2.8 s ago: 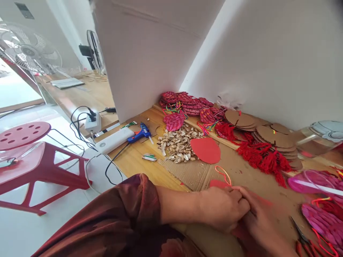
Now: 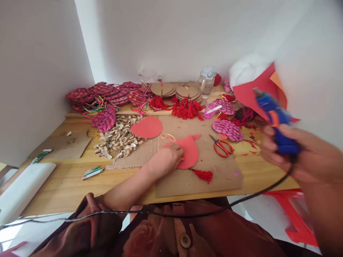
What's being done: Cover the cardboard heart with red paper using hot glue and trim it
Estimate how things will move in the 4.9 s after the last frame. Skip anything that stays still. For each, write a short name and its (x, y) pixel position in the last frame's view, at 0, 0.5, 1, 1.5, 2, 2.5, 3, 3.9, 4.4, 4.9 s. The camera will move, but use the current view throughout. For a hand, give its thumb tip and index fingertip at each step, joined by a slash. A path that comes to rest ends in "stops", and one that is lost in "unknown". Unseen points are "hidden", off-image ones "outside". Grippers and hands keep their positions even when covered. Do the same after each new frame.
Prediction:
blue hot glue gun: hidden (205, 123) (205, 129) (203, 134) (212, 131) (198, 134) (202, 136) (199, 144) stops
red paper heart cutout: (185, 152) (185, 152) (185, 150) (178, 152) stops
left hand: (182, 158)/(180, 158) (181, 159)/(182, 157) (181, 159)/(184, 153) (173, 154)/(186, 147) (172, 155)/(176, 159) (174, 157)/(174, 163) (175, 157)/(176, 161) (178, 159)/(177, 166) stops

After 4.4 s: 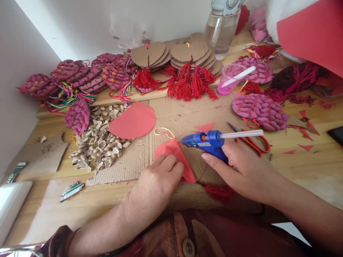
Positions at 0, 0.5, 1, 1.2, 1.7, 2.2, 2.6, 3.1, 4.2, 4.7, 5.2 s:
blue hot glue gun: (209, 141) (208, 143) (209, 144) (207, 146) (200, 169) (208, 155) (214, 142) (213, 137) (217, 136) (210, 134) (216, 135)
right hand: (205, 153)/(215, 160) (205, 156)/(217, 163) (206, 156)/(216, 163) (205, 158)/(206, 156) (219, 163)/(207, 163) unknown

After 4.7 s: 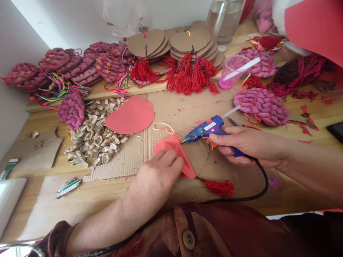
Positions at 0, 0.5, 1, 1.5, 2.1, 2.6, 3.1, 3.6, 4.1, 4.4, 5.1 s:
blue hot glue gun: (211, 129) (217, 131) (216, 132) (216, 133) (219, 136) (215, 133) (218, 134) (219, 138) (215, 132) (220, 132) (220, 137)
right hand: (206, 136)/(216, 142) (210, 137)/(220, 145) (210, 141)/(222, 149) (210, 142)/(220, 149) (212, 144)/(221, 153) (209, 140)/(220, 151) (212, 142)/(222, 151) (212, 145)/(222, 153) (209, 140)/(219, 148) (211, 140)/(222, 147) (213, 144)/(222, 152)

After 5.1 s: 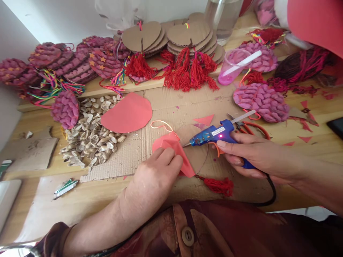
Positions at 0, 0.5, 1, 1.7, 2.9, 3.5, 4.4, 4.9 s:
blue hot glue gun: (219, 134) (218, 135) (210, 127) (213, 125) (211, 124) (211, 126) (214, 126) (214, 131)
right hand: (212, 142)/(222, 149) (210, 141)/(220, 150) (204, 132)/(213, 141) (207, 131)/(213, 141) (204, 133)/(212, 141) (203, 135)/(218, 145) (206, 135)/(218, 146) (208, 137)/(222, 149)

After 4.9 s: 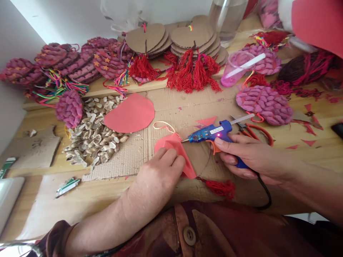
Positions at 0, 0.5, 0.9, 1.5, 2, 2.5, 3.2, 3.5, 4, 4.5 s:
blue hot glue gun: (217, 133) (215, 128) (214, 128) (214, 128) (215, 131) (214, 129) (215, 130) (217, 127) (220, 137) (223, 141)
red paper heart cutout: (175, 151) (175, 151) (175, 151) (175, 151) (176, 151) (175, 151) (175, 151) (175, 151) (176, 153) (181, 155)
left hand: (178, 164)/(177, 172) (178, 165)/(177, 172) (177, 164)/(177, 172) (178, 165)/(177, 173) (178, 164)/(177, 172) (178, 163)/(177, 171) (177, 164)/(177, 171) (177, 165)/(177, 170) (171, 161)/(181, 154) (176, 157)/(176, 125)
right hand: (211, 139)/(225, 151) (209, 133)/(220, 144) (208, 134)/(219, 145) (208, 132)/(219, 143) (207, 136)/(220, 147) (209, 133)/(222, 145) (208, 136)/(222, 147) (209, 134)/(222, 145) (212, 145)/(222, 155) (216, 152)/(225, 162)

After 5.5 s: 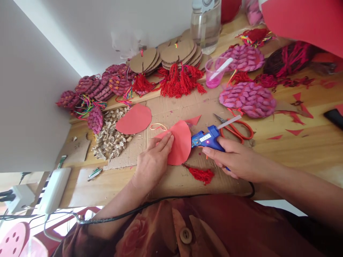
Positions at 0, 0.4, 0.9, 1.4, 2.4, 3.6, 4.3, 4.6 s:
blue hot glue gun: (207, 139) (210, 142) (223, 144) (237, 135) (193, 106) (185, 118) stops
right hand: (201, 148)/(209, 155) (204, 152)/(212, 158) (216, 153)/(223, 160) (229, 144)/(231, 148) (185, 110)/(186, 111) (174, 124)/(179, 122) (175, 123)/(179, 120) (176, 121)/(180, 120)

